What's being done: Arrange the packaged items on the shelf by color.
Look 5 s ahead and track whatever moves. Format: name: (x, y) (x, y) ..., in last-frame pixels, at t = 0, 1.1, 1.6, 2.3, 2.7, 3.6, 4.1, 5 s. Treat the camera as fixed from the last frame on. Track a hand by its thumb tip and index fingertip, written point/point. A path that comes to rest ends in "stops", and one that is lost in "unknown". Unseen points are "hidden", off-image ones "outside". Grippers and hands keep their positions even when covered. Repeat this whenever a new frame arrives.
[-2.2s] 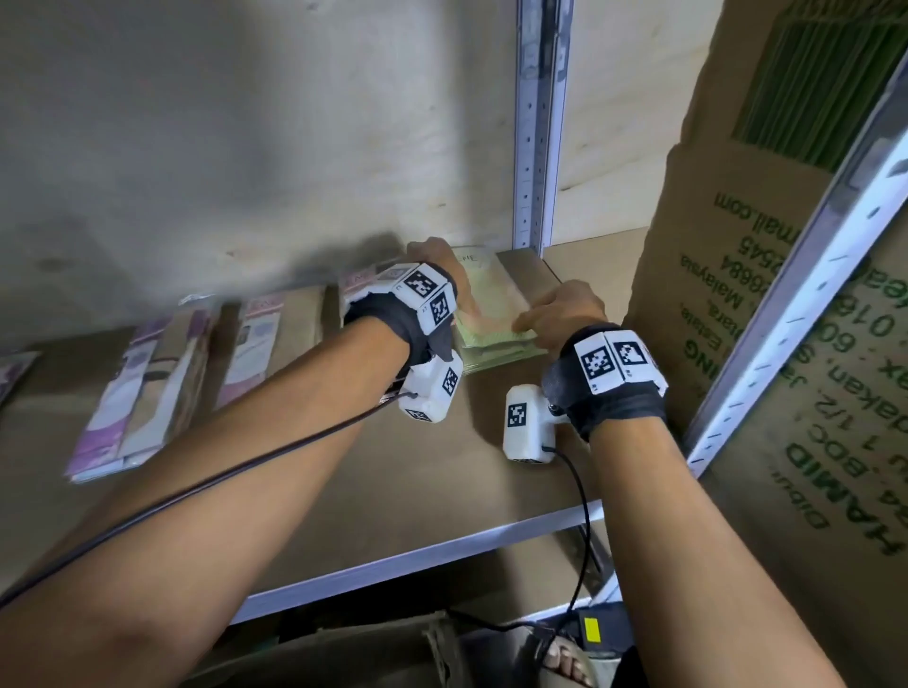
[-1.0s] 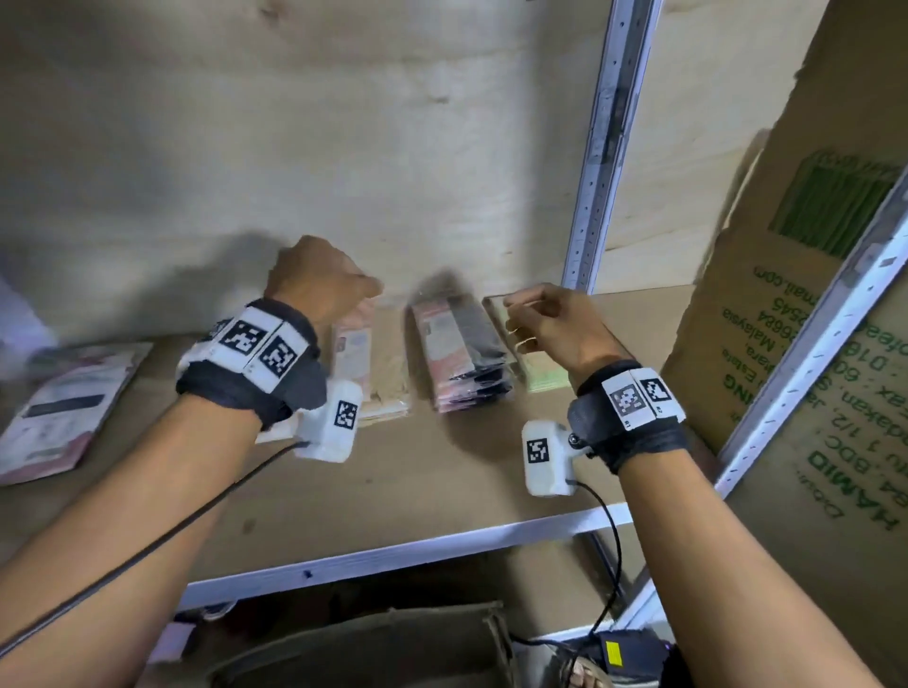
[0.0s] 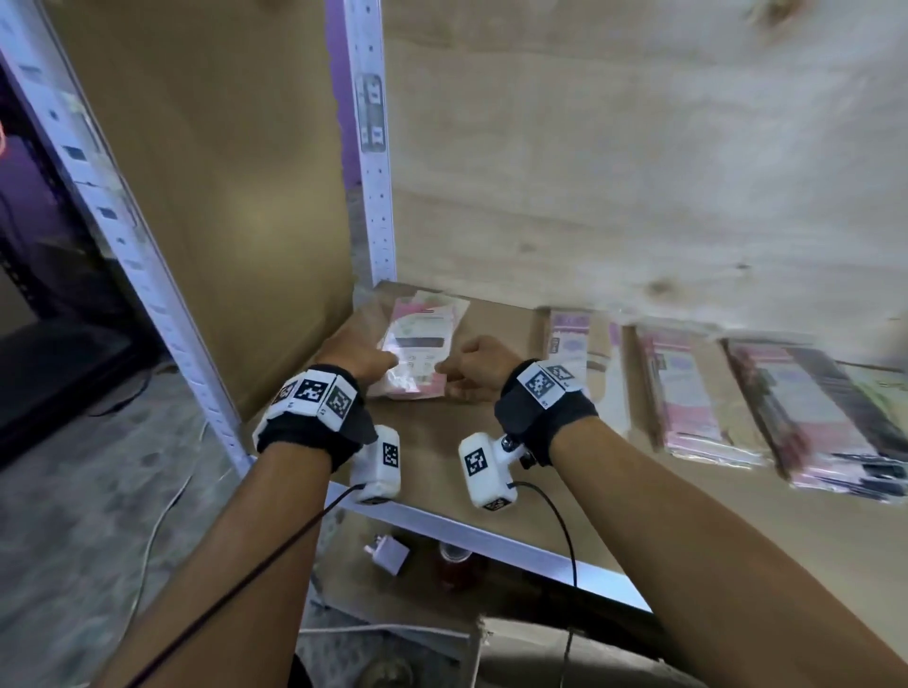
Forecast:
pink-label beige stocking packet: (417, 348) (665, 406) (703, 424) (749, 436) (749, 432) (715, 375) (713, 374) (714, 384)
left hand: (393, 359)/(384, 355) (619, 365)/(622, 371) (589, 344)/(595, 356) (620, 330)/(621, 387) (622, 325)/(624, 360) (706, 388)/(685, 397) (678, 405)/(653, 377) (692, 422)/(663, 393)
right hand: (440, 372)/(448, 369) (745, 411)/(724, 405) (805, 428)/(770, 417) (867, 426)/(841, 430) (872, 426)/(858, 430) (776, 411)/(784, 401) (747, 421)/(772, 419) (769, 436)/(771, 426)

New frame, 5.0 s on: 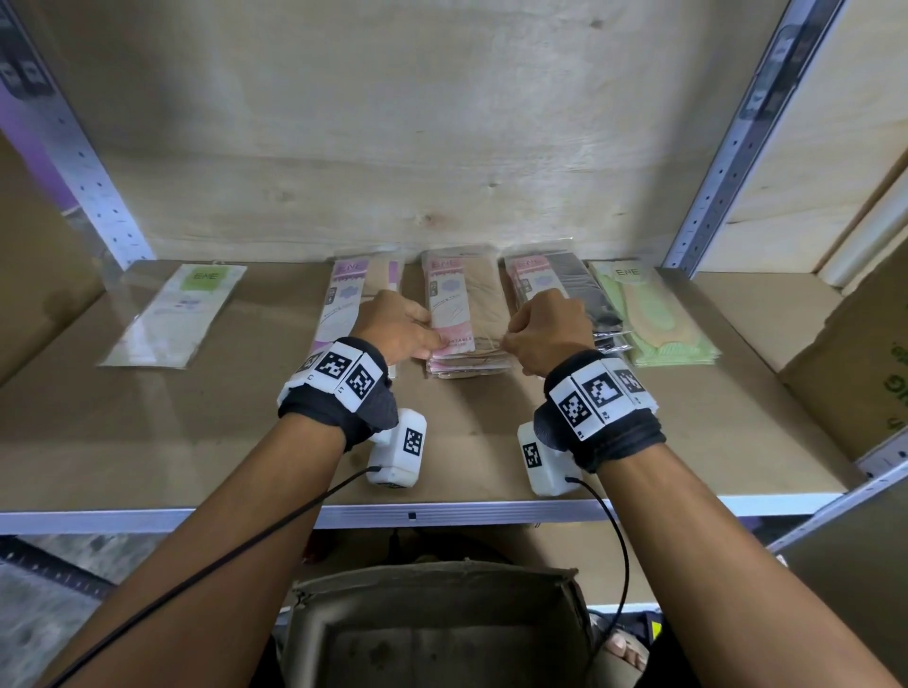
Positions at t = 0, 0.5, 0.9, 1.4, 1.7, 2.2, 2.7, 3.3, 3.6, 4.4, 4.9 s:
green and white ENE sock packet: (176, 315) (176, 315) (176, 315) (163, 316) (180, 335) (190, 260) (398, 318) (438, 350) (453, 342) (649, 251) (662, 305)
left hand: (452, 343)/(434, 321) (436, 314)/(412, 295) (206, 279)/(205, 275) (147, 330)/(143, 356) (159, 364)/(153, 382) (229, 216)/(278, 260) (380, 284)/(390, 275) (349, 271)/(367, 292) (353, 259)/(379, 273) (630, 295)/(610, 289) unknown
right hand: (511, 339)/(516, 330) (508, 319)/(510, 310) (366, 302)/(361, 308) (212, 337)/(223, 340) (192, 361)/(214, 364) (284, 319)/(273, 290) (468, 328)/(470, 315) (510, 355)/(502, 337) (528, 350)/(518, 332) (670, 290)/(679, 284) (689, 325)/(708, 325)

